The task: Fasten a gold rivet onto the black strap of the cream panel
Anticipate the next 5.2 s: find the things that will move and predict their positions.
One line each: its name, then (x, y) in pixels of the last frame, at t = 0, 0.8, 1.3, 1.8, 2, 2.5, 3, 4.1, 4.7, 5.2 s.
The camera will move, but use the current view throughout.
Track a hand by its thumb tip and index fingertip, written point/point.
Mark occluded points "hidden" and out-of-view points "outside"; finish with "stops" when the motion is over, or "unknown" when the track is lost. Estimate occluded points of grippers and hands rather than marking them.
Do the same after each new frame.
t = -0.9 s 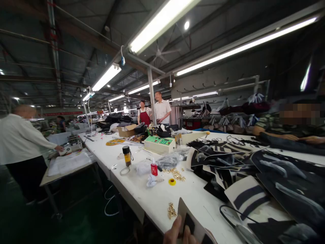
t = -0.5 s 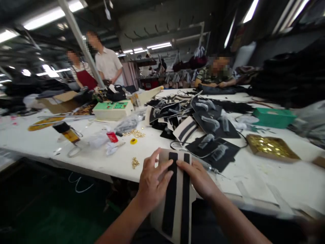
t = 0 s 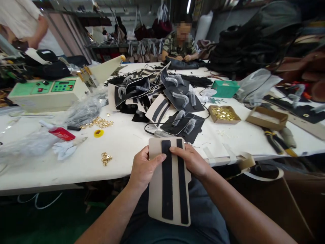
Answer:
cream panel with black straps: (169, 182) (164, 180) (162, 164) (158, 182) (158, 183) (153, 185) (155, 179) (154, 184) stops
left hand: (166, 154)/(160, 146) (163, 155)/(162, 153) (161, 155)/(159, 151) (159, 157)/(159, 156) (158, 157)/(159, 157) (160, 157)/(162, 154) (160, 157)/(161, 155) (159, 157)/(160, 153) stops
right hand: (170, 148)/(169, 153) (164, 151)/(162, 156) unknown

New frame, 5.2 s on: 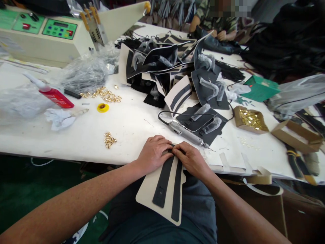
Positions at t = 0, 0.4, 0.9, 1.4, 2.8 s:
silver electric screwdriver: (187, 134) (187, 134) (187, 134) (187, 134) (207, 125)
right hand: (175, 150)/(174, 155) (174, 151)/(173, 153) (173, 151)/(174, 153) (175, 150)/(175, 154) (181, 135)/(183, 136)

